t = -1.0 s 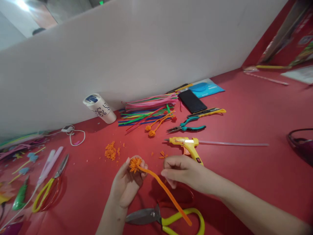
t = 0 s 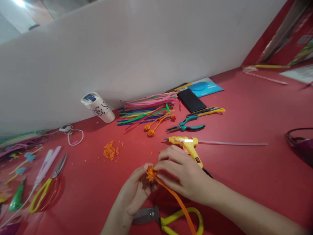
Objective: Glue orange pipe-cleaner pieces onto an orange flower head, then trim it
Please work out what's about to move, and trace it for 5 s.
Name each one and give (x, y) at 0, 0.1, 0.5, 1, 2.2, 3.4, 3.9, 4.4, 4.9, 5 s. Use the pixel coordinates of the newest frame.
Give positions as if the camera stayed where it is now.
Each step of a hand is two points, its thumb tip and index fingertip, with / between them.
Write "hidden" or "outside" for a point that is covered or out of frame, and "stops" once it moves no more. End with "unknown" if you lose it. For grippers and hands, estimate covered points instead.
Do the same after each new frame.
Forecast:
orange pipe-cleaner flower with long stem: (152, 174) (152, 174) (152, 174) (150, 173) (151, 176) (152, 175) (152, 175) (152, 175) (157, 181) (159, 182)
left hand: (148, 165)/(152, 165) (149, 166)/(153, 166) (150, 166)/(153, 166) (146, 167)/(150, 166) (153, 181)/(149, 171) (153, 181)/(150, 170) (152, 183)/(149, 170) (152, 184)/(149, 170) (155, 189)/(148, 166) (155, 189)/(149, 166)
right hand: (159, 173)/(156, 173) (159, 173)/(157, 175) (158, 172)/(160, 177) (161, 173)/(159, 174) (159, 173)/(161, 178) (162, 174)/(160, 177) (161, 174)/(161, 178) (162, 173)/(161, 177) (161, 166)/(161, 168) (161, 166)/(164, 170)

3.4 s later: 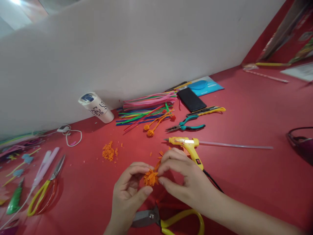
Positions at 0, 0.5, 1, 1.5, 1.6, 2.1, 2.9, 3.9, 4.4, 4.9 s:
orange pipe-cleaner flower with long stem: (151, 178) (151, 178) (151, 177) (157, 184) (158, 184) (163, 189) (153, 180) (140, 174) (149, 160) (153, 150)
left hand: (153, 184)/(149, 173) (152, 186)/(149, 173) (151, 186)/(149, 173) (155, 192)/(147, 168) (155, 191)/(148, 168) (160, 196)/(154, 169) (150, 186)/(138, 159) (135, 177)/(130, 155) (135, 158)/(144, 156) (159, 159)/(159, 166)
right hand: (162, 176)/(160, 180) (161, 176)/(161, 181) (161, 175)/(161, 180) (160, 168)/(161, 170) (161, 168)/(163, 172) (159, 169)/(159, 174) (170, 158)/(165, 153) (180, 148)/(182, 162) (158, 169)/(162, 171) (157, 162)/(164, 169)

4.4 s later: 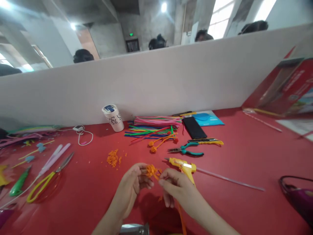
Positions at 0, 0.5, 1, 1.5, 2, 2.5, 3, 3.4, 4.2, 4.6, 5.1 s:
orange pipe-cleaner flower with long stem: (151, 171) (157, 163) (159, 167) (160, 168) (160, 169) (160, 169) (160, 168) (161, 168) (161, 166) (162, 166) (158, 163)
left hand: (140, 167)/(148, 167) (160, 172)/(159, 179) (160, 174)/(161, 175) (160, 174)/(160, 175) (161, 176)/(162, 176) (161, 175)/(162, 176) (161, 175)/(163, 175) (162, 175)/(162, 175) (161, 174)/(162, 172) (162, 174)/(163, 173) (161, 171)/(159, 169)
right hand: (158, 180)/(160, 184) (158, 174)/(162, 183) (167, 173)/(164, 173) (168, 171)/(165, 171) (168, 171)/(165, 173) (168, 171)/(165, 174) (168, 171)/(165, 173) (169, 170)/(166, 173) (169, 172)/(166, 172) (170, 171)/(167, 172) (165, 174)/(166, 182)

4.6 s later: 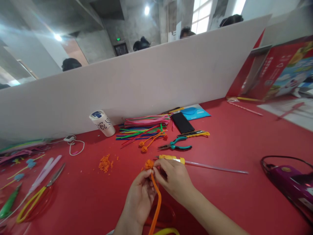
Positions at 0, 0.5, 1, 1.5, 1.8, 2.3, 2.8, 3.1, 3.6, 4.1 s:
orange pipe-cleaner flower with long stem: (150, 164) (144, 162) (149, 185) (150, 188) (147, 162) (134, 151) (132, 147) (131, 149) (142, 157) (148, 170)
left hand: (151, 172)/(151, 171) (148, 169)/(146, 168) (153, 184)/(149, 185) (154, 185)/(150, 192) (147, 171)/(148, 180) (140, 156)/(140, 157) (137, 151)/(138, 151) (135, 155)/(135, 155) (141, 169)/(140, 171) (138, 178)/(141, 187)
right hand: (156, 168)/(154, 169) (151, 172)/(153, 180) (157, 184)/(154, 187) (157, 185)/(154, 189) (147, 175)/(151, 182) (153, 171)/(152, 175) (159, 178)/(154, 180) (160, 185)/(158, 190) (150, 197)/(150, 194) (149, 171)/(148, 162)

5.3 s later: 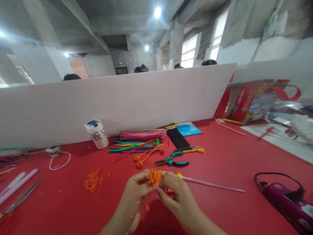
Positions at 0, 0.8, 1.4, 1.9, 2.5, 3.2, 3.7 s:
orange pipe-cleaner flower with long stem: (155, 178) (160, 200) (158, 184) (155, 183) (156, 182) (130, 157) (130, 160)
left hand: (160, 184)/(158, 181) (166, 202)/(160, 209) (164, 191)/(161, 194) (159, 192)/(159, 186) (161, 189)/(161, 187) (126, 157)/(133, 158) (127, 157)/(130, 159)
right hand: (158, 187)/(162, 197) (159, 196)/(164, 210) (157, 192)/(159, 201) (157, 193)/(162, 204) (156, 193)/(159, 202) (164, 163)/(158, 162) (183, 166)/(173, 159)

